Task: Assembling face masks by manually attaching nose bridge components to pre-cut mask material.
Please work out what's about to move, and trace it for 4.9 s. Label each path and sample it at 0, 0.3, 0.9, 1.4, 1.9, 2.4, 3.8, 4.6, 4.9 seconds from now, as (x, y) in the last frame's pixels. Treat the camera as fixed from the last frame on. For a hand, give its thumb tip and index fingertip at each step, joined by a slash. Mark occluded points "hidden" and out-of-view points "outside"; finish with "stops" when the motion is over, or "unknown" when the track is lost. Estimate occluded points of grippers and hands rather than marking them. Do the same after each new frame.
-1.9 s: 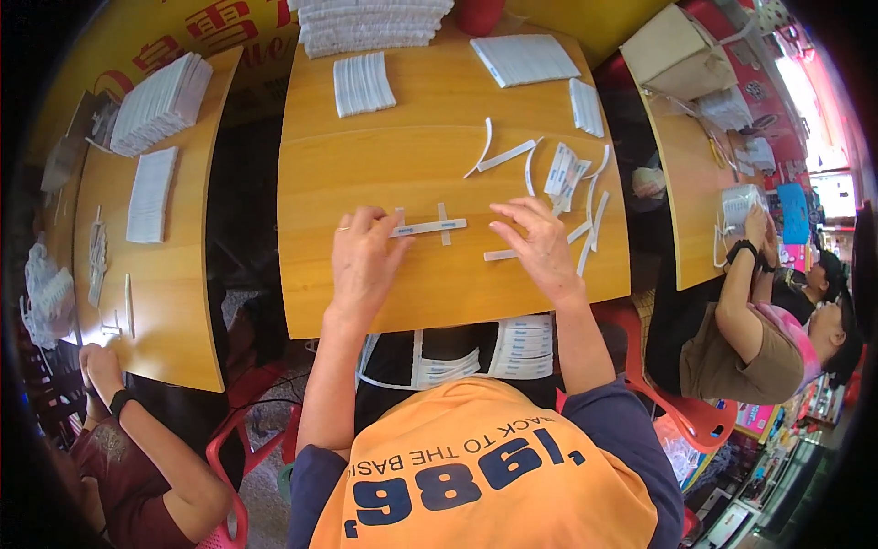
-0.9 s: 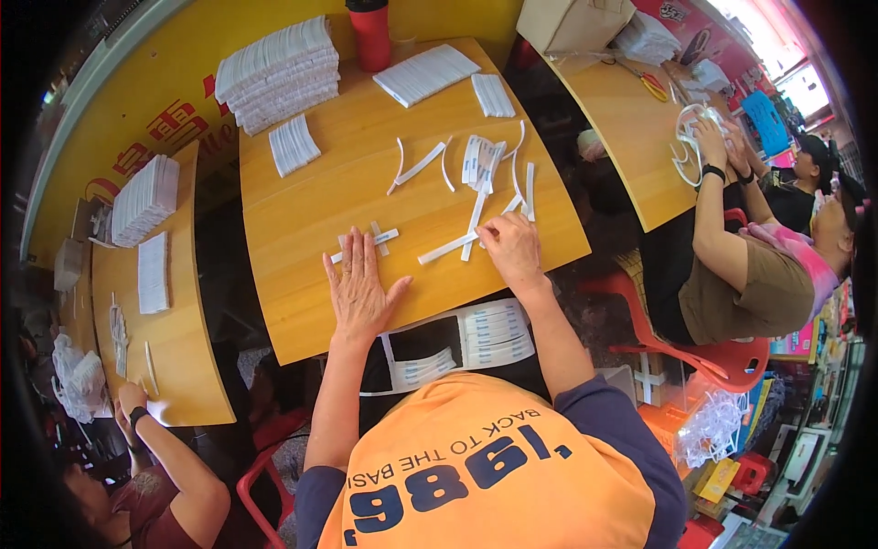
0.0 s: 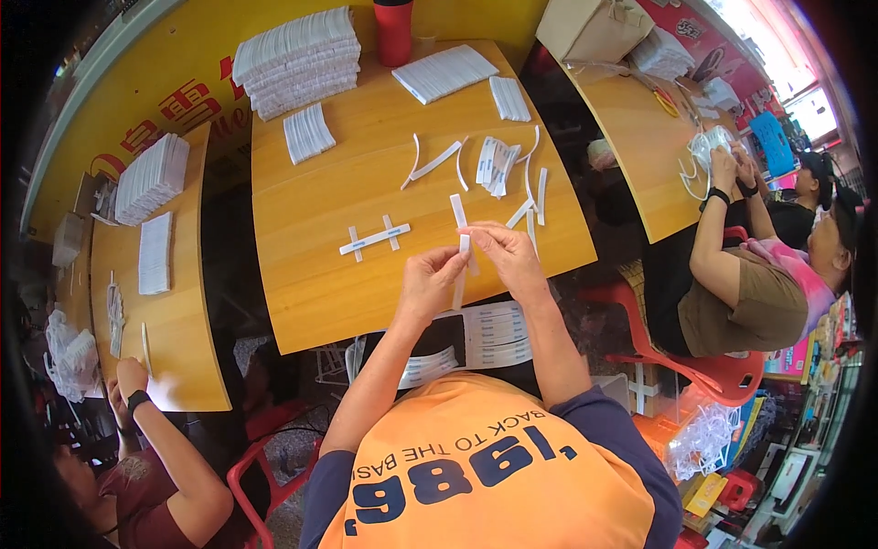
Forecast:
white strip with blue print: (461, 272) (467, 239) (454, 249) (416, 256) (400, 267) (369, 244) (374, 243) stops
white strip with blue print: (462, 229) (491, 210) (466, 225) (470, 195) (462, 200) stops
left hand: (466, 256)/(468, 252) (453, 253)/(448, 243) (441, 247)/(440, 244) (379, 253)/(379, 254) (380, 268)/(377, 268) (357, 274)/(311, 250) (358, 260)/(355, 248) (383, 265)/(371, 231) (426, 280)/(389, 234)
right hand: (475, 233)/(463, 235) (494, 213)/(482, 214) (475, 235)/(463, 235) (469, 221)/(471, 207) (407, 275)/(403, 256) (381, 248)/(376, 235) (398, 246)/(386, 233) (443, 216)/(441, 193) (474, 221)/(477, 206)

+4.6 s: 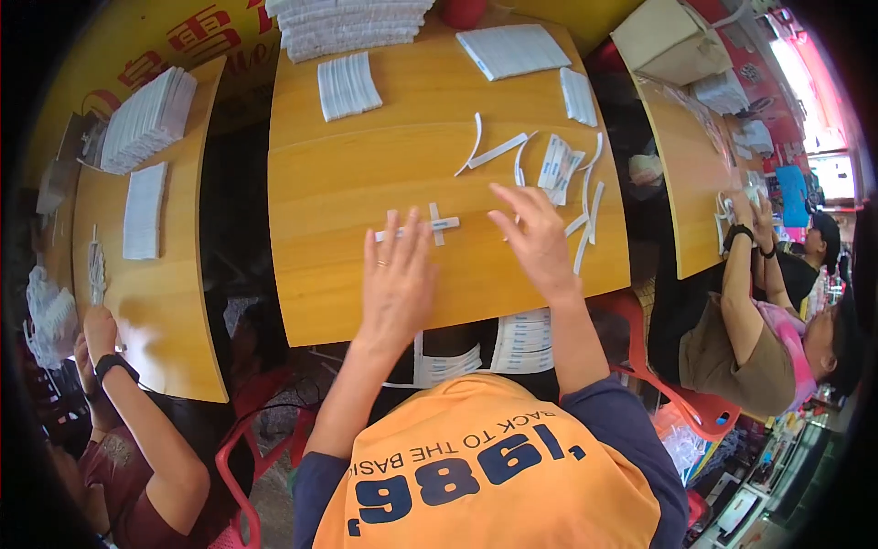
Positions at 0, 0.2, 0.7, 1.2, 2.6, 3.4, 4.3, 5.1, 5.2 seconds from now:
white strip with blue print: (521, 192) (521, 192) (530, 214) (517, 277) (447, 263) hidden (412, 233) stops
left hand: (415, 258)/(409, 219) (458, 278)/(425, 222) (460, 269)/(439, 224) (499, 287)/(503, 276) (433, 268)/(421, 254) (395, 269)/(336, 236) (387, 249)/(387, 235) (462, 282)/(423, 216) (458, 281)/(420, 217)
right hand: (494, 216)/(498, 191) (522, 225)/(528, 209) (521, 220)/(530, 213) (506, 307)/(514, 286) (460, 272)/(462, 255) unknown

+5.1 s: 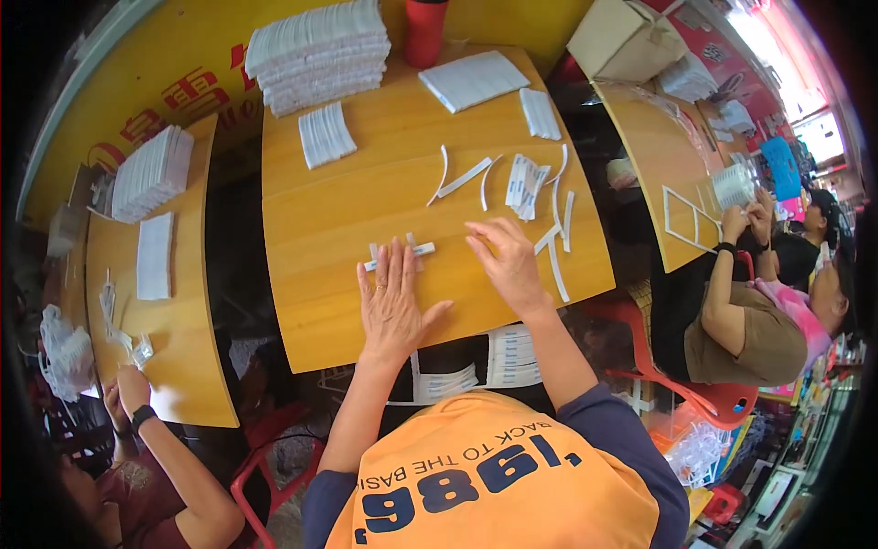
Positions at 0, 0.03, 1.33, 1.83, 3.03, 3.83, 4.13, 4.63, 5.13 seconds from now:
white strip with blue print: (464, 177) (464, 177) (479, 276) (460, 308) (391, 260) (404, 257) stops
white strip with blue print: (443, 176) (443, 176) (443, 176) (443, 176) (443, 176) (443, 176) (443, 176) (445, 173) (471, 288)
left hand: (450, 303)/(408, 245) (447, 302)/(405, 246) (466, 309)/(465, 292) (431, 296)/(433, 293) (386, 293)/(335, 265) (379, 278)/(382, 264) (377, 278)/(378, 261) (454, 299)/(425, 247) (457, 299)/(461, 286)
right hand: (471, 241)/(474, 226) (469, 233)/(471, 218) (489, 275)/(473, 266) (455, 315)/(457, 298) (399, 269)/(395, 256) (439, 258)/(436, 245) (436, 249)/(433, 233) (444, 198)/(444, 190) (474, 308)/(476, 296)

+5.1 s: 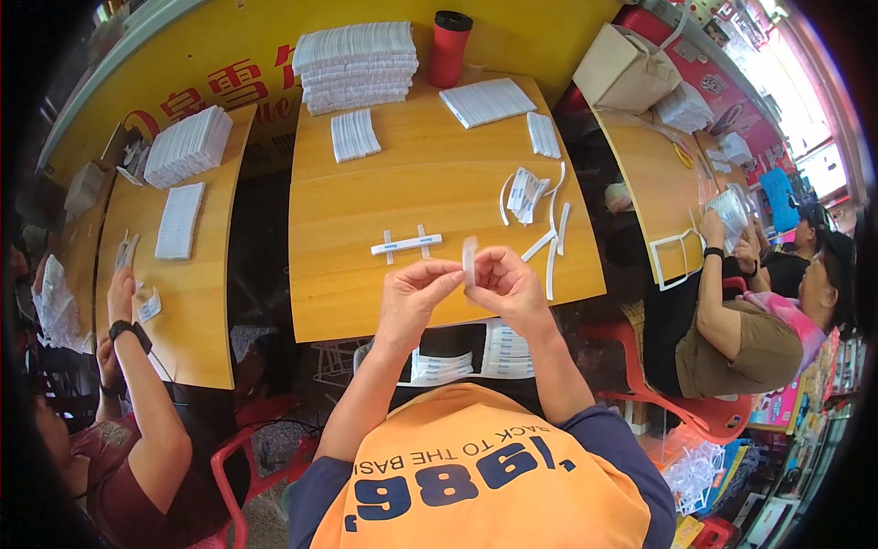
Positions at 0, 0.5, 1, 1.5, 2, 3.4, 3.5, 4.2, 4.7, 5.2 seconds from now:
white strip with blue print: (469, 264) (493, 279) (480, 271) (438, 276) (394, 243) (398, 248) (398, 248) (401, 245) (410, 244) (408, 243)
left hand: (456, 275)/(460, 266) (481, 302)/(491, 296) (467, 289)/(467, 281) (417, 279)/(419, 280) (389, 277)/(349, 250) (388, 277)/(354, 247) (388, 277)/(354, 247) (385, 266)/(375, 241) (388, 262)/(387, 248) (451, 293)/(430, 237)
right hand: (471, 287)/(473, 274) (499, 273)/(497, 269) (480, 281)/(473, 281) (446, 286)/(445, 269) (413, 251)/(408, 241) (410, 259)/(408, 246) (409, 259)/(407, 246) (409, 259)/(406, 247) (434, 256)/(431, 238) (498, 253)/(502, 241)

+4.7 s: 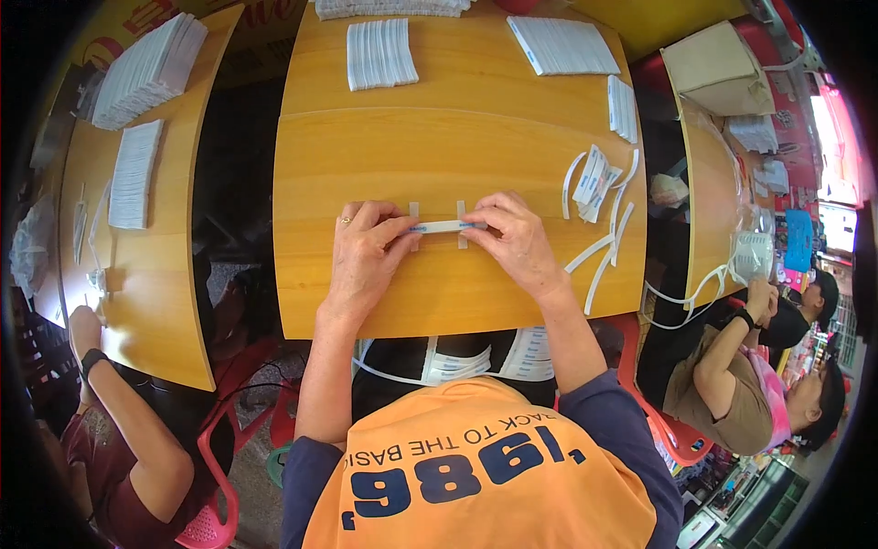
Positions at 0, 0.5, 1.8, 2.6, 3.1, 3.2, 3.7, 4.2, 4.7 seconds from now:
white strip with blue print: (595, 281) (595, 281) (590, 307) (509, 290) (428, 230) (429, 229) (428, 228) (430, 228) (440, 226)
left hand: (409, 239)/(410, 221) (481, 284)/(470, 216) (525, 330)/(528, 309) (481, 289)/(482, 271) (418, 265)/(365, 222) (419, 266)/(365, 222) (418, 268)/(367, 223) (421, 269)/(373, 224) (473, 280)/(454, 219)
right hand: (468, 237)/(470, 214) (551, 254)/(559, 241) (602, 315)/(601, 304) (515, 301)/(525, 286) (441, 239)/(442, 224) (441, 238)/(442, 223) (436, 238)/(436, 223) (437, 239)/(437, 222) (574, 260)/(583, 241)

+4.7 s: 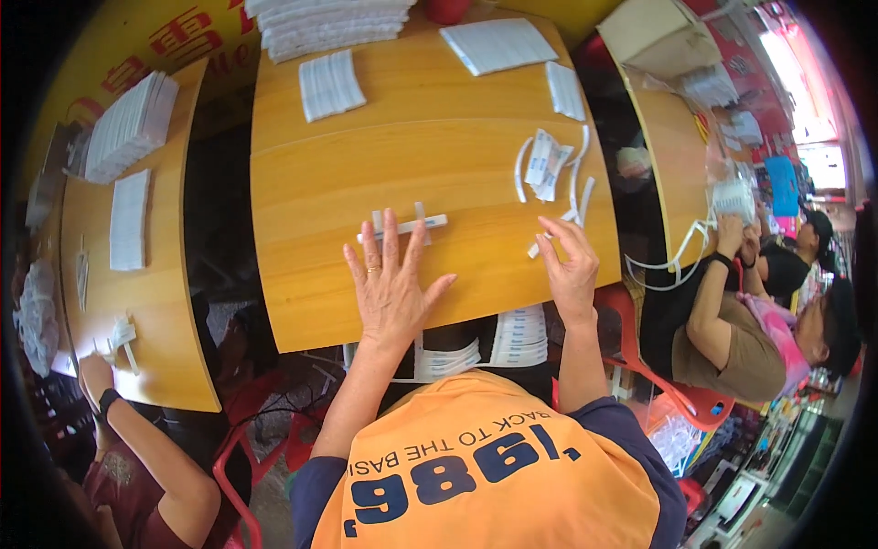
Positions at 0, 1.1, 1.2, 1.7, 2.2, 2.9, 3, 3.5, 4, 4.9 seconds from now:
white strip with blue print: (550, 235) (539, 232) (523, 262) (500, 274) (482, 278) (392, 232) (392, 231) (395, 233) stops
left hand: (447, 277)/(417, 221) (467, 295)/(465, 269) (470, 296)/(469, 276) (466, 274)/(472, 268) (470, 275)/(472, 273) (395, 272)/(335, 241) (394, 271)/(334, 239) (399, 276)/(339, 242) (393, 275)/(342, 240) (439, 262)/(393, 212)
right hand: (539, 240)/(543, 220) (533, 257)/(538, 239) (565, 260)/(546, 253) (549, 273)/(530, 268) (494, 290)/(503, 267) (401, 239)/(398, 225) (399, 239)/(395, 226) (399, 245)/(395, 230) (417, 238)/(409, 208) (433, 228)/(432, 214)

